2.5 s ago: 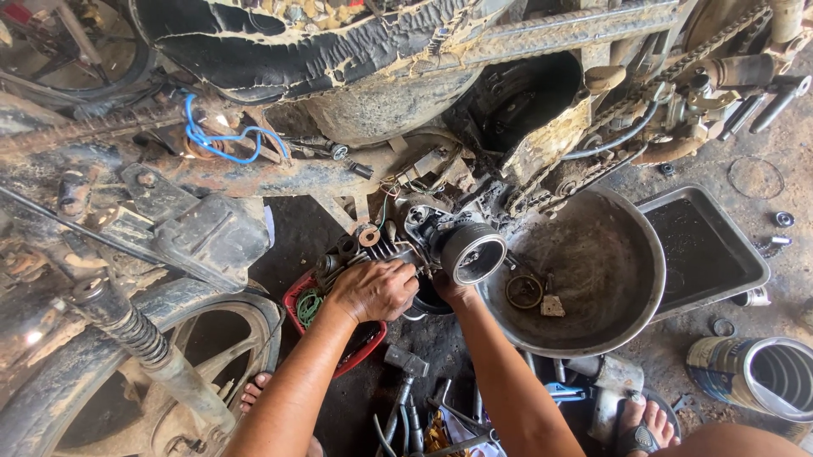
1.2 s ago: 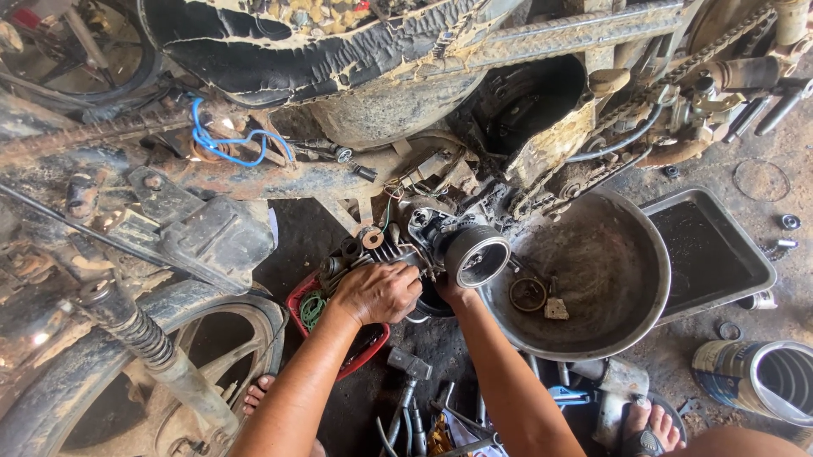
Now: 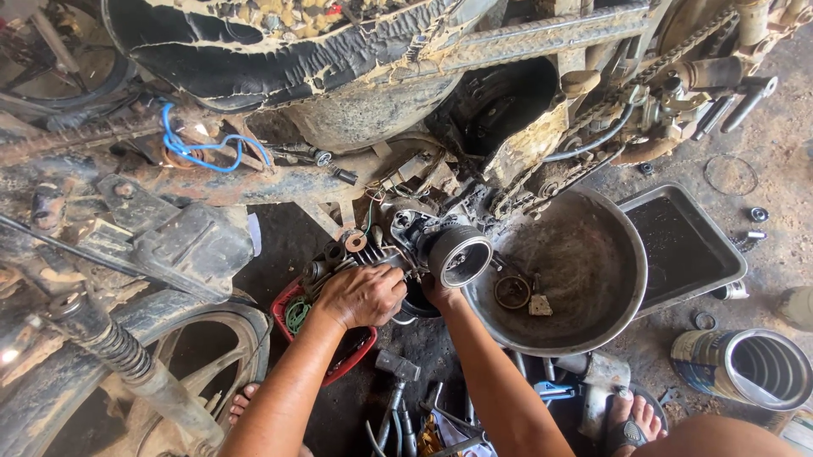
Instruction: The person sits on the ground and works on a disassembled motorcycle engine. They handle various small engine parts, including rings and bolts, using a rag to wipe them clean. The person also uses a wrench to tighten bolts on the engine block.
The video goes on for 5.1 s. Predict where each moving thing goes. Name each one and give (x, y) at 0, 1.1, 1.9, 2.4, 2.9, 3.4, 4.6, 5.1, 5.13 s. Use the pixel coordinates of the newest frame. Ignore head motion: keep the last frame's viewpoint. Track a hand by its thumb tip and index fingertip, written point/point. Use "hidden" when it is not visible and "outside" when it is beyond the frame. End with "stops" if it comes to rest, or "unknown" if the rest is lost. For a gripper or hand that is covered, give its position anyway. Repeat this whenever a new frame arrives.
metal wrench: hidden hidden hidden hidden (417, 347) (449, 278) hidden hidden hidden
left hand: (396, 291)/(389, 294) (395, 298)/(388, 298) (396, 287)/(388, 289) (394, 292)/(388, 287) (371, 272)/(355, 272) (371, 261)/(324, 239) (379, 269)/(327, 269) (378, 269)/(327, 280) (378, 269)/(325, 286)
right hand: (419, 271)/(419, 246) (430, 250)/(424, 240) (406, 422)/(412, 410) (409, 442)/(413, 436) (406, 350)/(412, 350) (434, 270)/(432, 270) (416, 251)/(405, 238) (407, 256)/(397, 240) (408, 256)/(398, 241)

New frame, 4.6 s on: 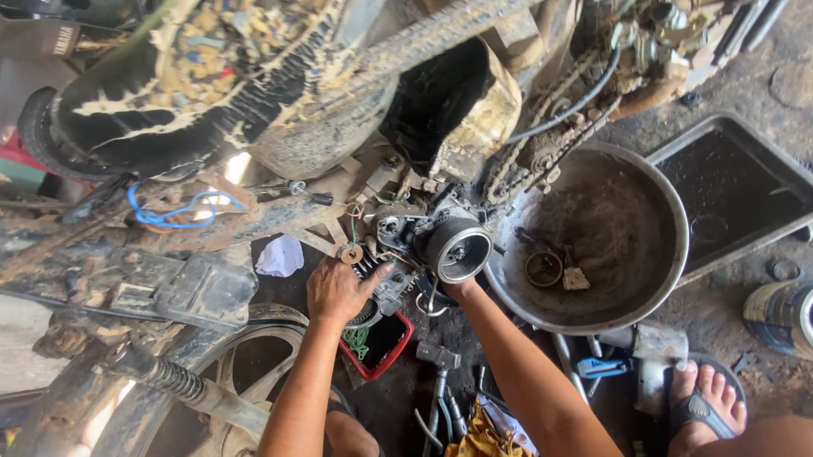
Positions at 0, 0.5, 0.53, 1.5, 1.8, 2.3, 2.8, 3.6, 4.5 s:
left hand: (390, 267)/(348, 272) (392, 267)/(350, 281) (392, 267)/(348, 287) (390, 262)/(349, 261) (389, 263)/(351, 264) (391, 267)/(354, 257) (389, 267)/(346, 264) (383, 273)/(338, 297) (380, 274)/(337, 299)
right hand: (443, 239)/(431, 228) (432, 246)/(421, 232) (433, 246)/(422, 232) (468, 237)/(439, 224) (461, 243)/(450, 236) (456, 244)/(439, 236) (465, 246)/(454, 241) (432, 256)/(429, 245) (422, 255)/(422, 243)

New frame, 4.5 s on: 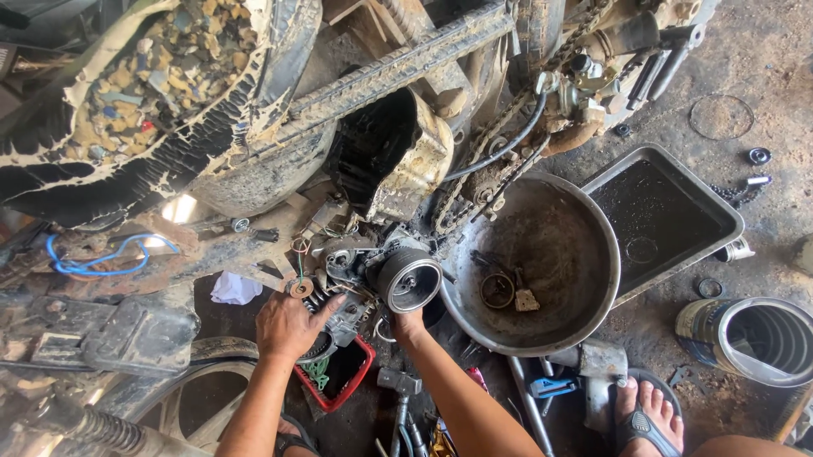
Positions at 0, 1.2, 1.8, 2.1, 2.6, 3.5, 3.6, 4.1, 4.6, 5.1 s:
round metal engine cover: (497, 291) (497, 291) (497, 291) (497, 291) (497, 291) (497, 291) (497, 291) (497, 291) (502, 288) (430, 355)
metal wrench: hidden (391, 309) (394, 309) (396, 312) (396, 311) (426, 356) (438, 379) (451, 409) stops
yellow rag: (441, 446) (441, 446) (441, 446) (441, 446) (441, 446) (441, 446) (441, 446) outside outside outside
left hand: (340, 303)/(297, 333) (334, 286)/(295, 293) (333, 286)/(292, 302) (331, 289)/(292, 300) (330, 287)/(293, 293) (337, 276)/(304, 271) (336, 278)/(300, 271) (353, 415)/(339, 389) outside (366, 416)/(358, 398)
right hand: (383, 279)/(383, 267) (396, 295)/(387, 319) (395, 296)/(386, 320) (395, 298)/(386, 319) (394, 297)/(389, 323) (438, 365)/(450, 370) (438, 399)/(445, 382) outside (496, 289)/(489, 276) (433, 371)/(429, 345)

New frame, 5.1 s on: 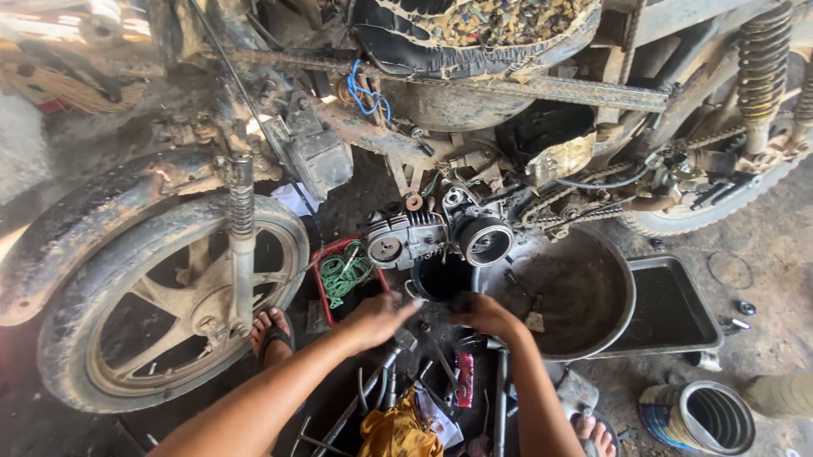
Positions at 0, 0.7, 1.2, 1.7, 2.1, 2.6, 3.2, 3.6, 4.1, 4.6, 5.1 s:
round metal engine cover: (460, 305) (396, 294) (403, 303) (401, 341) (387, 351) (386, 347) (386, 343) (400, 334) (398, 337) (402, 335) (400, 330)
flattened sealant tube: (535, 321) (583, 297) (636, 270) (454, 263) (448, 306) (450, 309) (450, 319) (445, 335) (457, 331) (462, 326) (459, 333)
left hand: (418, 305)/(399, 302) (406, 299)/(413, 287) (409, 305)/(417, 284) (413, 341)/(417, 318) (407, 350)/(419, 323) (406, 349)/(420, 318) (405, 341)/(414, 314) (416, 332)/(418, 310) (415, 334)/(415, 310) (417, 328)/(416, 302) (417, 320)/(420, 299)
right hand: (451, 321)/(453, 305) (533, 310)/(549, 308) (623, 263)/(633, 263) (470, 273)/(468, 233) (449, 323)/(446, 300) (451, 321)/(446, 301) (453, 335)/(443, 314) (452, 349)/(442, 326) (461, 346)/(450, 322) (467, 341)/(458, 316) (465, 346)/(457, 321)

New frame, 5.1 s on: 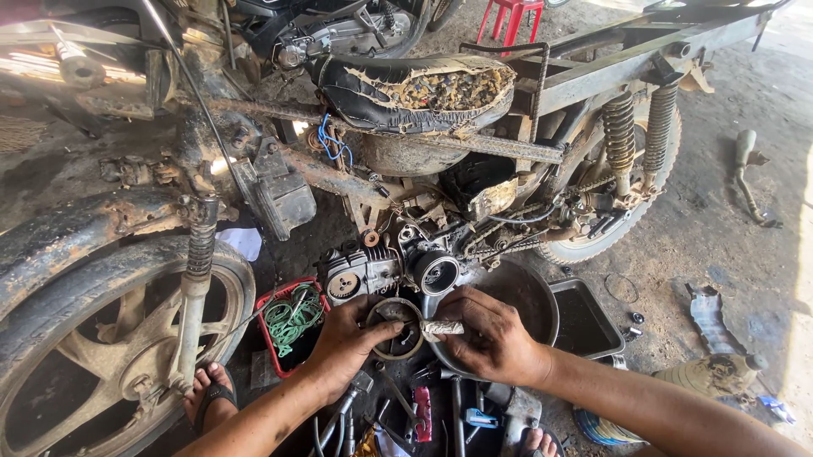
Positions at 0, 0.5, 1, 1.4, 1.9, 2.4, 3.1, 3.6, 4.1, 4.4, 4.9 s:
flattened sealant tube: (443, 328) (445, 326) (445, 324) (443, 329) (437, 335) (438, 334) (440, 333) (437, 338) (440, 330) (438, 331) (433, 344)
left hand: (401, 326)/(398, 311) (401, 327)/(397, 317) (400, 329)/(391, 311) (400, 328)/(396, 316) (400, 327)/(393, 312) (398, 320)/(393, 306) (401, 321)/(392, 309) (400, 325)/(398, 311) (400, 322)/(395, 311) (400, 321)/(393, 305) (398, 317)/(385, 300)
right hand: (447, 339)/(441, 317) (450, 340)/(439, 317) (450, 337)/(440, 314) (447, 342)/(436, 317) (445, 347)/(434, 321) (446, 346)/(437, 320) (446, 347)/(436, 322) (445, 349)/(432, 324) (444, 346)/(434, 321) (445, 347)/(434, 321) (438, 355)/(428, 332)

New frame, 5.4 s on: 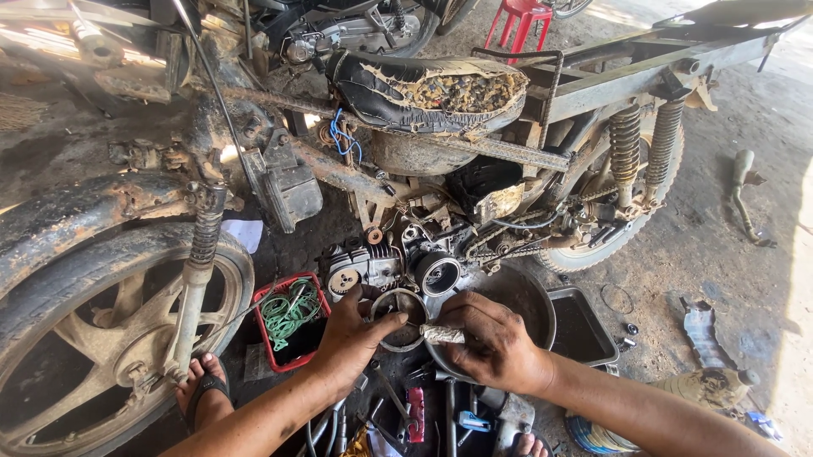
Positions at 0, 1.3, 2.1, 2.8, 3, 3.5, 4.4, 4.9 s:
round metal engine cover: (399, 320) (407, 344) (397, 346) (384, 318) (385, 315) (380, 309) (388, 308) (387, 307)
flattened sealant tube: (443, 334) (449, 295) hidden hidden hidden hidden hidden hidden
left hand: (405, 317)/(391, 298) (411, 346)/(416, 327) (401, 347)/(408, 331) (387, 316)/(390, 308) (389, 318)/(376, 302) (386, 311)/(387, 297) (393, 309)/(382, 292) (393, 307)/(385, 289)
right hand: (449, 348)/(440, 322) (460, 316)/(460, 287) (456, 361)/(418, 318) (451, 355)/(416, 318) (448, 357)/(416, 318) (448, 370)/(411, 330) (441, 361)/(416, 309) (440, 361)/(415, 318)

